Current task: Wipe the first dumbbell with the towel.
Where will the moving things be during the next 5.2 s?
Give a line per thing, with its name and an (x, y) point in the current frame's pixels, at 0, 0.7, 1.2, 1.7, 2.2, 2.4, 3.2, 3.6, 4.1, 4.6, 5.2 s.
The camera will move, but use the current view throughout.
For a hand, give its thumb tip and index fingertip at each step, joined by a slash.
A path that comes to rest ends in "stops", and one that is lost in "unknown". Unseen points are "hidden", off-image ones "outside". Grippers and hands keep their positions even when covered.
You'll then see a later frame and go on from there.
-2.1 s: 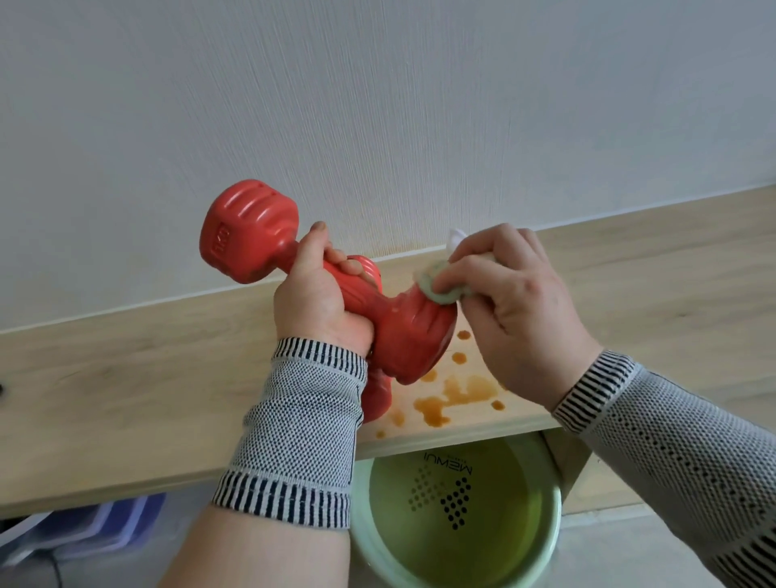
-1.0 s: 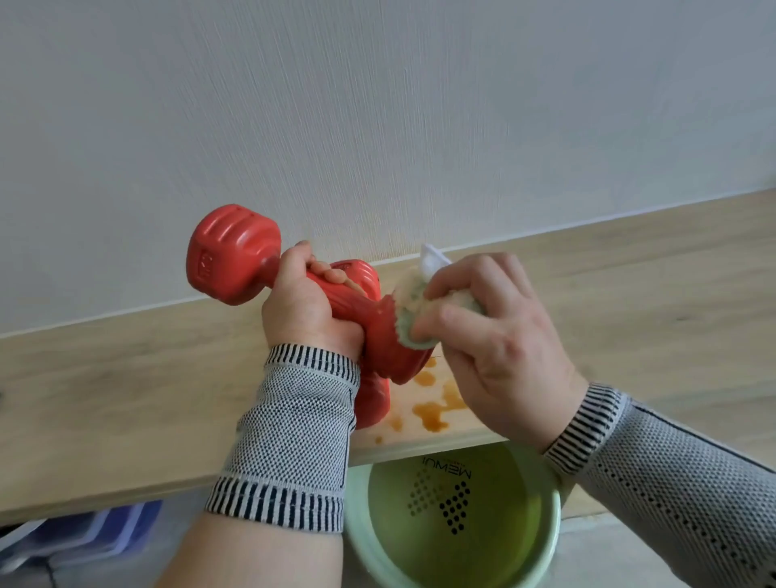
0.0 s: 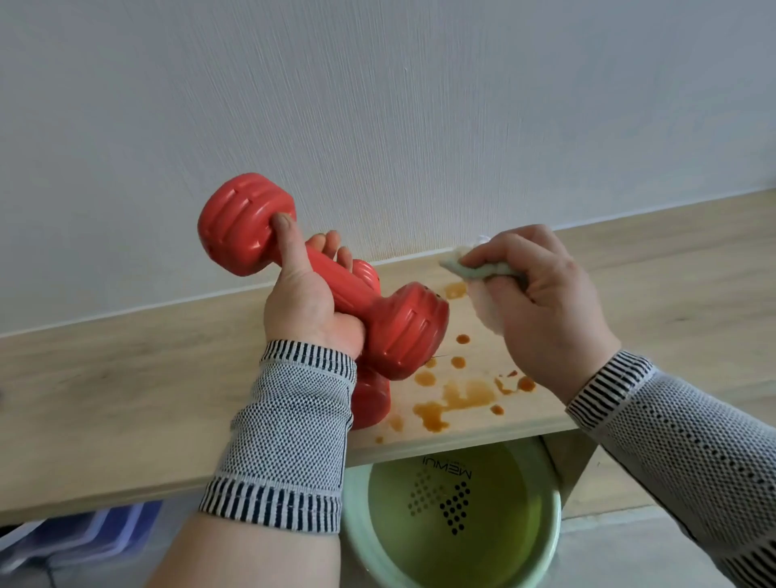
red dumbbell: (325, 276) (323, 280) (317, 281) (324, 282) (327, 288) (328, 286) (327, 293) (315, 286) (322, 292) (320, 296) (322, 286)
pale green and white towel: (480, 281) (468, 281) (480, 280) (445, 284) (430, 303) (448, 283) (426, 301) (457, 273) (447, 285) (431, 303) (460, 271)
left hand: (289, 204)/(331, 230) (323, 214)/(317, 241) (318, 222)/(310, 248) (329, 227)/(319, 248) (337, 233)/(323, 254) (335, 232)/(324, 254) (336, 238)/(323, 259) (319, 234)/(309, 255) (326, 239)/(314, 260) (326, 243)/(316, 267) (323, 229)/(317, 251)
right hand: (485, 268)/(461, 266) (470, 272)/(448, 278) (477, 263)/(460, 261) (466, 283)/(439, 289) (454, 307)/(424, 316) (470, 289)/(439, 290) (447, 306)/(417, 318) (479, 278)/(447, 275) (468, 290)/(439, 295) (454, 309)/(425, 319) (481, 277)/(451, 279)

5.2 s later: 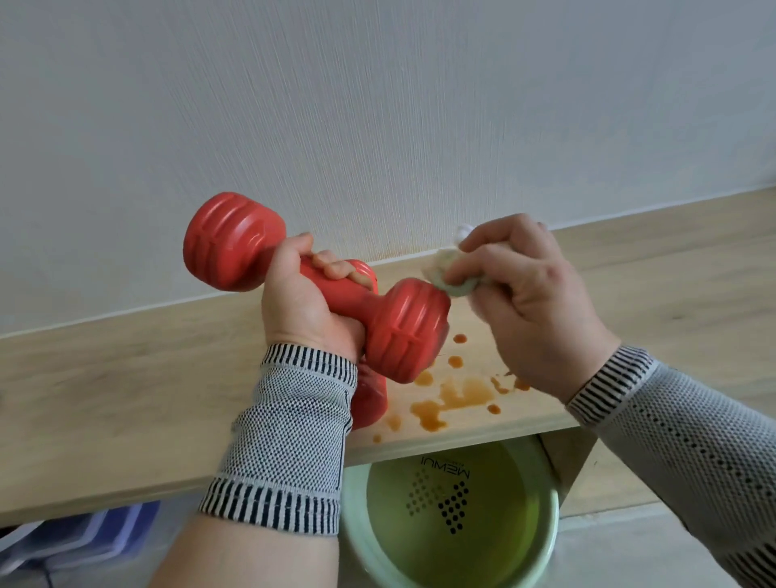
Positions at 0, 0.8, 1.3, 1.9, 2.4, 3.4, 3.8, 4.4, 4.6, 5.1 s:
red dumbbell: (319, 286) (331, 287) (311, 285) (312, 288) (300, 279) (302, 286) (302, 282) (304, 286) (306, 289) (310, 288)
pale green and white towel: (456, 270) (470, 282) (431, 294) (430, 287) (498, 257) (422, 295) (481, 269) (419, 296) (420, 293) (429, 293)
left hand: (319, 229)/(313, 251) (329, 217)/(327, 245) (308, 217)/(309, 250) (309, 220)/(308, 251) (295, 216)/(290, 244) (305, 226)/(300, 251) (299, 221)/(294, 248) (306, 228)/(302, 252) (310, 230)/(303, 255) (312, 231)/(308, 254)
right hand: (477, 276)/(447, 279) (479, 281)/(454, 270) (457, 298)/(422, 295) (451, 296)/(415, 290) (507, 250)/(482, 223) (444, 308)/(408, 304) (492, 275)/(464, 264) (440, 305)/(406, 308) (444, 309)/(409, 298) (457, 300)/(429, 308)

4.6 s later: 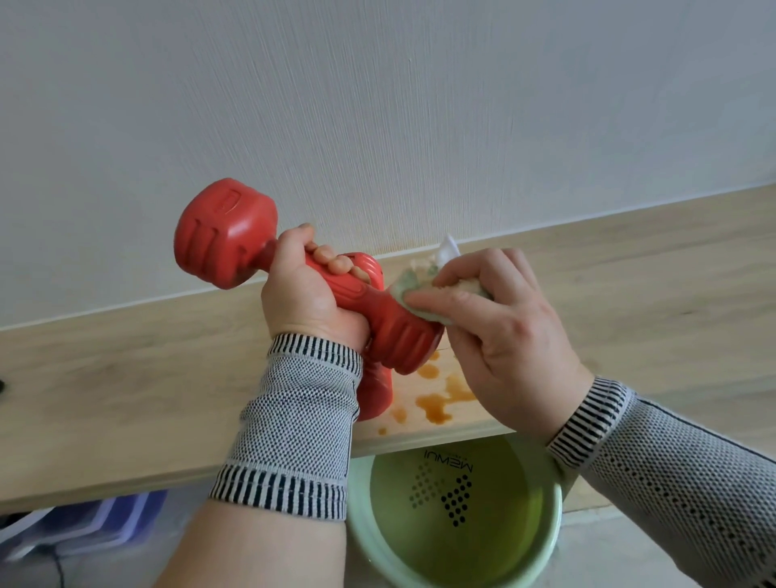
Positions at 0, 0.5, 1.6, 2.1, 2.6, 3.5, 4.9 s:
red dumbbell: (313, 280) (317, 279) (316, 285) (321, 270) (328, 275) (325, 285) (351, 282)
pale green and white towel: (428, 285) (437, 284) (421, 292) (467, 293) (454, 291) (421, 293) (471, 283)
left hand: (317, 220)/(310, 245) (320, 222)/(316, 245) (318, 227)/(312, 252) (304, 200)/(317, 239) (289, 199)/(328, 233) (312, 215)/(319, 254) (342, 216)/(340, 242)
right hand: (452, 301)/(416, 289) (465, 291)/(437, 299) (448, 302)/(412, 309) (466, 282)/(441, 268) (462, 291)/(436, 282) (447, 293)/(422, 304) (487, 289)/(453, 292)

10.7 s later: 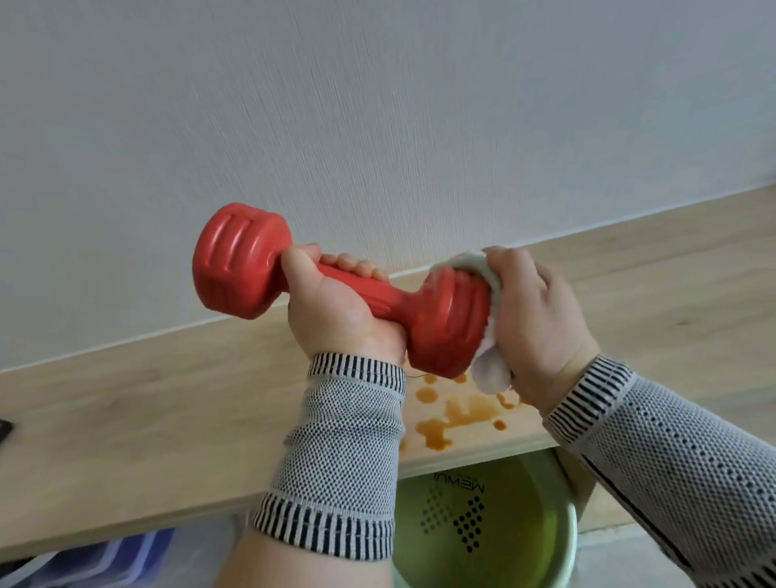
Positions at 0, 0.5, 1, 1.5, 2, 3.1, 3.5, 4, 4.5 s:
red dumbbell: hidden hidden (369, 292) (351, 294) (388, 286) (502, 326) (494, 334) (582, 236) (603, 254)
pale green and white towel: (487, 309) (499, 308) (509, 306) (431, 278) (503, 298) (606, 247) (612, 247) (740, 210) outside

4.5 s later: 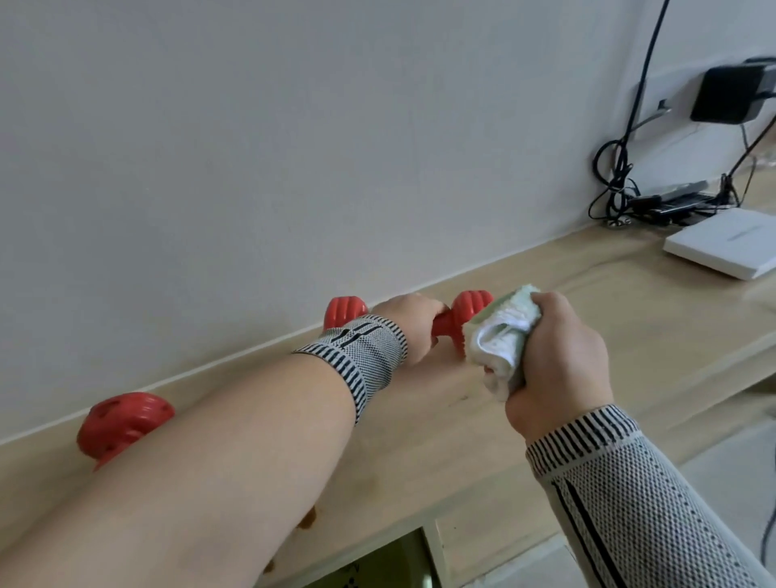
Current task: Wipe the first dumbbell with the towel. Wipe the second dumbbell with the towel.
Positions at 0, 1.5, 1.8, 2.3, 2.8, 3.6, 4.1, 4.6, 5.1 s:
pale green and white towel: (501, 337) (452, 346) (379, 366) (228, 425) (203, 442) (185, 440) (95, 447) (42, 425) outside
red dumbbell: (109, 491) (109, 491) (109, 491) (109, 491) (86, 516) (1, 560) stops
left hand: (436, 331)/(447, 312) (394, 347)/(414, 308) (329, 352)/(351, 314) (128, 430)/(116, 429) (123, 472)/(122, 487) (25, 468)/(56, 486) (46, 434)/(84, 423) outside outside
right hand: (526, 296)/(509, 305) (474, 308)/(452, 318) (394, 311)/(375, 336) (219, 383)/(226, 383) (204, 398)/(192, 397) (182, 414)/(172, 396) (87, 423)/(77, 407) (84, 339)/(66, 393) outside

